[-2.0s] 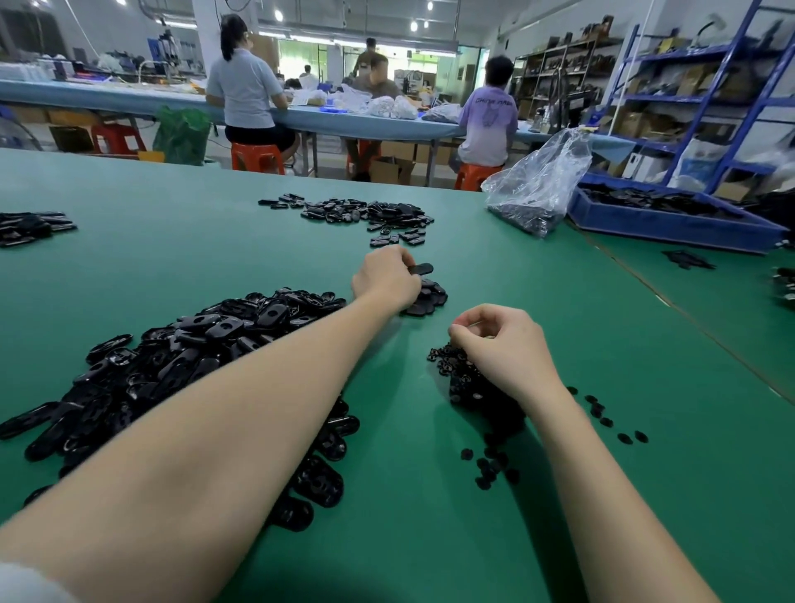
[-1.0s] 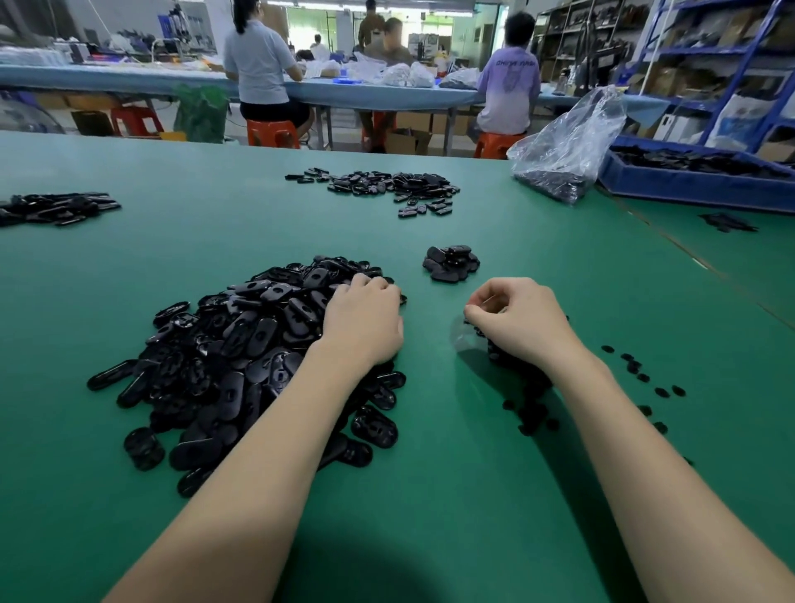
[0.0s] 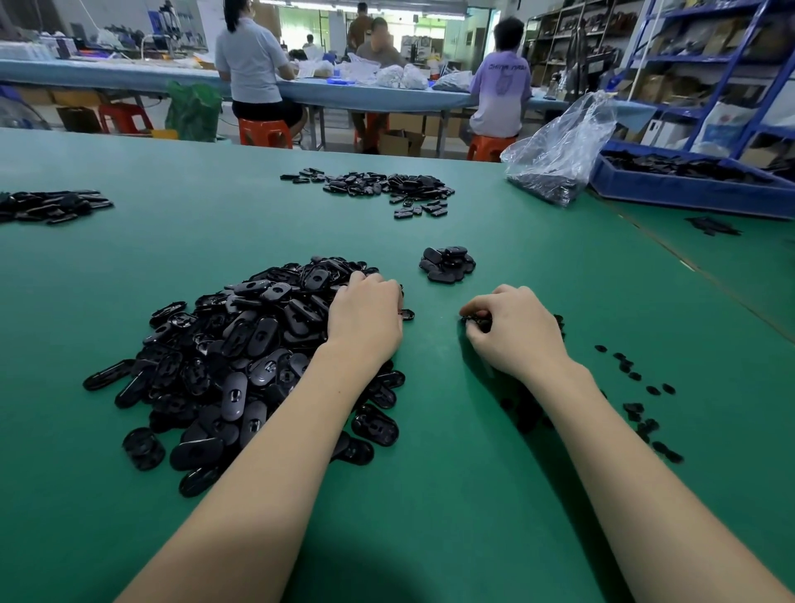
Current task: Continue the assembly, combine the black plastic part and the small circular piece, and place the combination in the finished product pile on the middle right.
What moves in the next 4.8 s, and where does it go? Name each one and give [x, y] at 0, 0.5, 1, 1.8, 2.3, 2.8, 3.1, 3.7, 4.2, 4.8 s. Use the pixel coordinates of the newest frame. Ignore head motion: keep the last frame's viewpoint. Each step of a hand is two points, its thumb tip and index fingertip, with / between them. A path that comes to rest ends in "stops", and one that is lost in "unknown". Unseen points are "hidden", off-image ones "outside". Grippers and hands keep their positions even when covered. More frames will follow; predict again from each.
black oval plastic part: [407, 315] [425, 296] [436, 292] [451, 301] [451, 299] [444, 304] [444, 305] [447, 302] [450, 298] [451, 239]
left hand: [396, 303]/[395, 297] [410, 285]/[409, 290] [426, 299]/[427, 289] [447, 309]/[443, 290] [447, 314]/[458, 290] [442, 316]/[441, 296] [444, 315]/[439, 299] [453, 311]/[455, 300] [448, 307]/[453, 294] [456, 238]/[443, 238]
right hand: [472, 314]/[458, 307] [473, 314]/[463, 314] [464, 293]/[455, 291] [457, 303]/[461, 301] [455, 302]/[464, 302] [452, 304]/[458, 303] [452, 310]/[457, 312] [459, 308]/[465, 309] [462, 293]/[465, 293] [484, 289]/[482, 287]

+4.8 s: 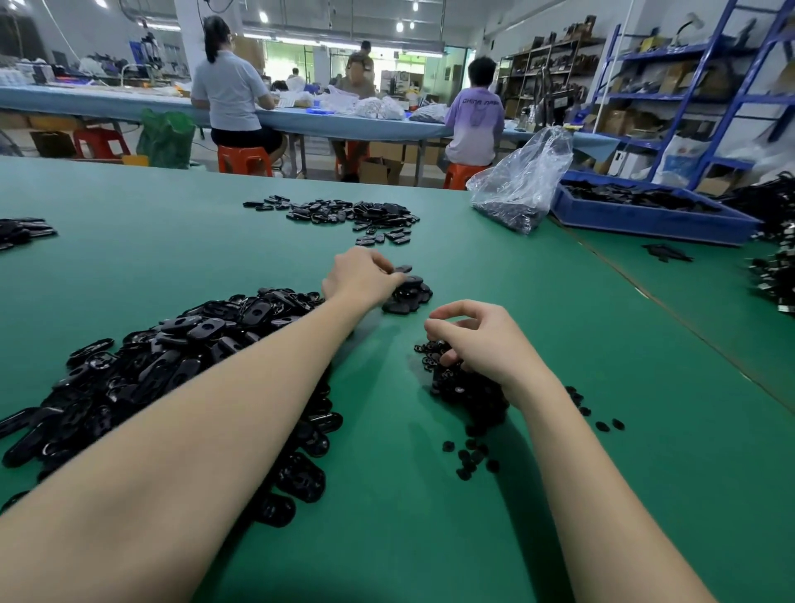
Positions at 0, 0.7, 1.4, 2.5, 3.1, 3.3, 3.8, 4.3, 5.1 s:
black oval plastic part: hidden hidden [349, 324] [377, 329] [388, 336] [385, 333] [393, 324] [396, 332] [400, 324]
left hand: [407, 269]/[395, 269] [408, 301]/[400, 292] [337, 339]/[345, 321] [388, 332]/[388, 314] [388, 341]/[388, 321] [387, 340]/[389, 317] [394, 335]/[392, 311] [398, 339]/[401, 319] [397, 340]/[403, 322]
right hand: [429, 322]/[429, 320] [426, 329]/[425, 325] [408, 347]/[408, 349] [428, 350]/[425, 348] [418, 338]/[416, 341] [421, 324]/[412, 325] [413, 327]/[412, 324] [409, 334]/[411, 332] [395, 330]/[413, 331]

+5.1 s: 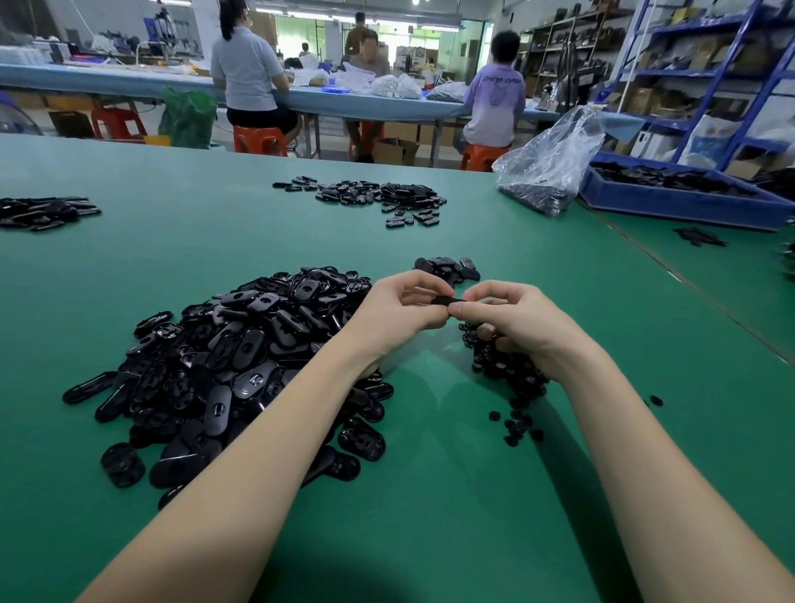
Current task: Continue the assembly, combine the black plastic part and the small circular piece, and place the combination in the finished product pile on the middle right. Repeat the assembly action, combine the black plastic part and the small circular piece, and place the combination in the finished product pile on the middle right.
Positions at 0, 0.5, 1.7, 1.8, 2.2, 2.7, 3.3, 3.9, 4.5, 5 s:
black oval plastic part: [447, 301] [445, 305] [445, 316] [440, 316] [429, 288] hidden hidden hidden hidden hidden
left hand: [444, 316]/[450, 299] [444, 317]/[446, 305] [443, 327]/[446, 309] [439, 327]/[433, 310] [430, 296]/[419, 289] [444, 261]/[434, 253] [396, 304]/[398, 293] [395, 313]/[400, 309] [419, 313]/[433, 302] [424, 327]/[439, 302]
right hand: [444, 306]/[460, 308] [451, 315]/[459, 314] [463, 305]/[463, 306] [468, 308]/[466, 309] [477, 308]/[476, 311] [479, 310]/[477, 316] [465, 319]/[464, 323] [463, 324]/[461, 328] [469, 321]/[462, 313] [463, 313]/[458, 317]

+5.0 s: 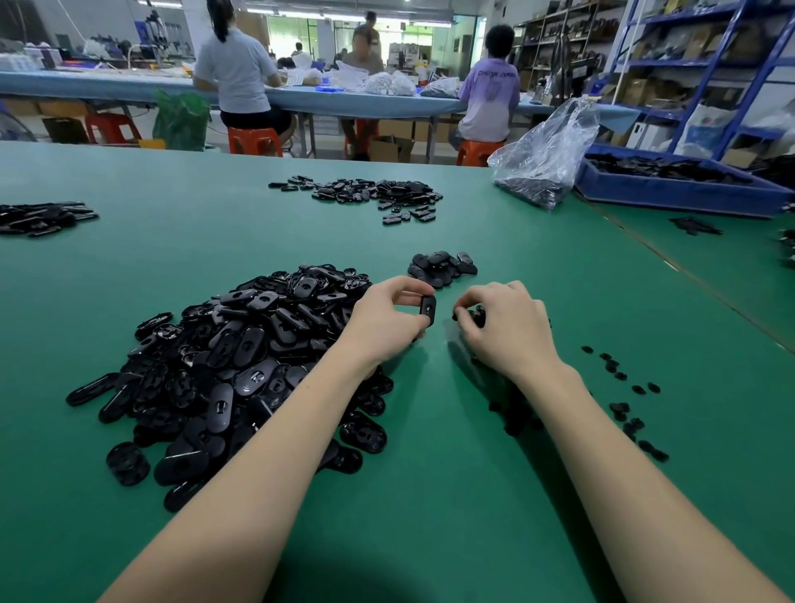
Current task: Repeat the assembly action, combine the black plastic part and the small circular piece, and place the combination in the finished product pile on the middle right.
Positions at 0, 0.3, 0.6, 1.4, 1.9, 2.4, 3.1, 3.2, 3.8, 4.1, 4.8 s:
black oval plastic part: [427, 308] [431, 308] [435, 307] [445, 305] [446, 307] [446, 304] [433, 300] stops
small black circular piece: [456, 316] [451, 298] [450, 302] [455, 302] hidden hidden hidden hidden hidden hidden hidden
left hand: [422, 321]/[437, 296] [430, 325]/[439, 294] [436, 326]/[432, 295] [434, 321]/[447, 293] [438, 320]/[450, 295] [429, 310]/[445, 298] [436, 311]/[436, 298] stops
right hand: [461, 306]/[455, 311] [461, 299]/[450, 296] [459, 304]/[450, 299] [456, 300]/[452, 299] [452, 309]/[454, 306] [446, 303]/[456, 301] [441, 303]/[446, 303] stops

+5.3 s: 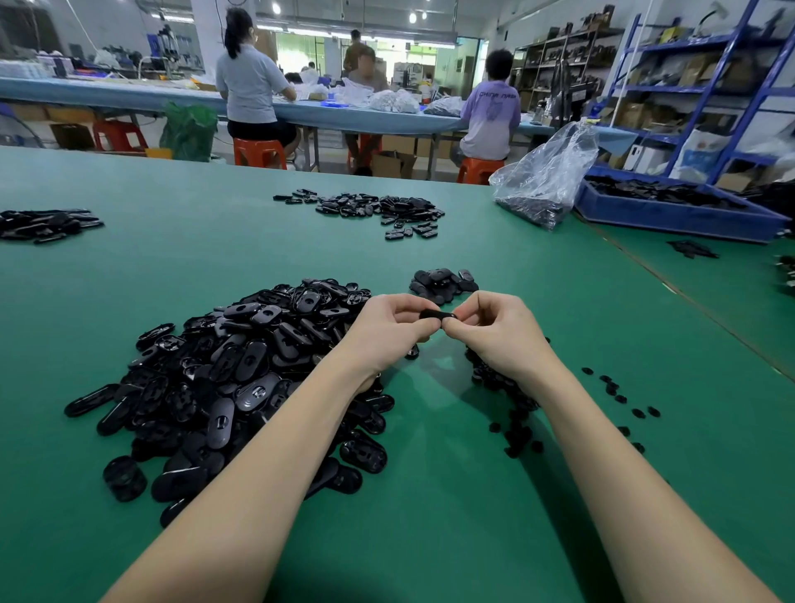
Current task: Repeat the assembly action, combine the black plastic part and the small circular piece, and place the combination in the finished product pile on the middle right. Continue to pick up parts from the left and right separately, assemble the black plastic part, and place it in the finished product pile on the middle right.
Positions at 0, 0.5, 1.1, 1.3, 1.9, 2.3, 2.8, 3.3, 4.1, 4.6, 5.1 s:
black oval plastic part: [412, 352] [412, 352] [412, 352] [412, 352] [412, 352] [412, 352] [412, 352] [415, 351] [427, 328] [431, 324] [436, 323]
left hand: [437, 324]/[439, 313] [438, 322]/[439, 314] [440, 333]/[437, 319] [433, 323]/[420, 311] [448, 266]/[447, 263] [437, 271]/[430, 268] [417, 317]/[423, 312] [418, 348]/[424, 341] [410, 324]/[424, 321] [414, 324]/[429, 318] [427, 332]/[430, 317]
right hand: [442, 322]/[455, 325] [441, 322]/[456, 327] [452, 315]/[457, 316] [461, 319]/[467, 320] [477, 324]/[479, 327] [475, 327]/[480, 331] [474, 329]/[479, 335] [488, 330]/[479, 329] [467, 340]/[453, 339] [447, 316]/[444, 308] [448, 318]/[446, 309]

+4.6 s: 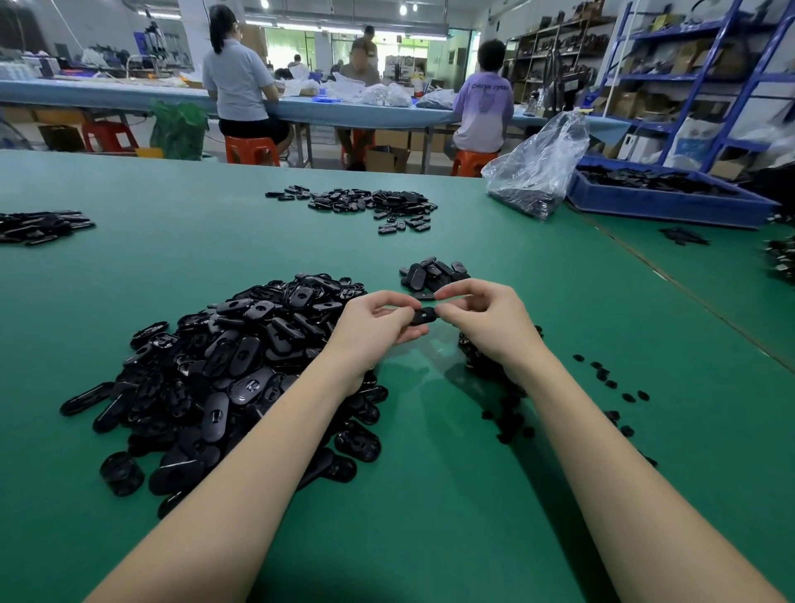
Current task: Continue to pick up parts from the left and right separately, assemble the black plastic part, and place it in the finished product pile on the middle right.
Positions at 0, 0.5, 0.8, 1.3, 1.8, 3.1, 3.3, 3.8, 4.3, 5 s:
left hand: [406, 316]/[420, 309] [419, 324]/[422, 309] [417, 324]/[421, 312] [419, 323]/[423, 313] [416, 315]/[421, 304] [423, 330]/[421, 319] [422, 328]/[418, 318] [427, 329]/[425, 313] [424, 332]/[421, 319] [421, 281]/[421, 272]
right hand: [439, 307]/[435, 299] [439, 309]/[437, 301] [439, 312]/[439, 304] [436, 309]/[440, 303] [431, 300]/[440, 298] [428, 324]/[436, 325] [427, 323]/[435, 324] [433, 314]/[438, 313] [436, 319]/[440, 315] [469, 313]/[469, 313]

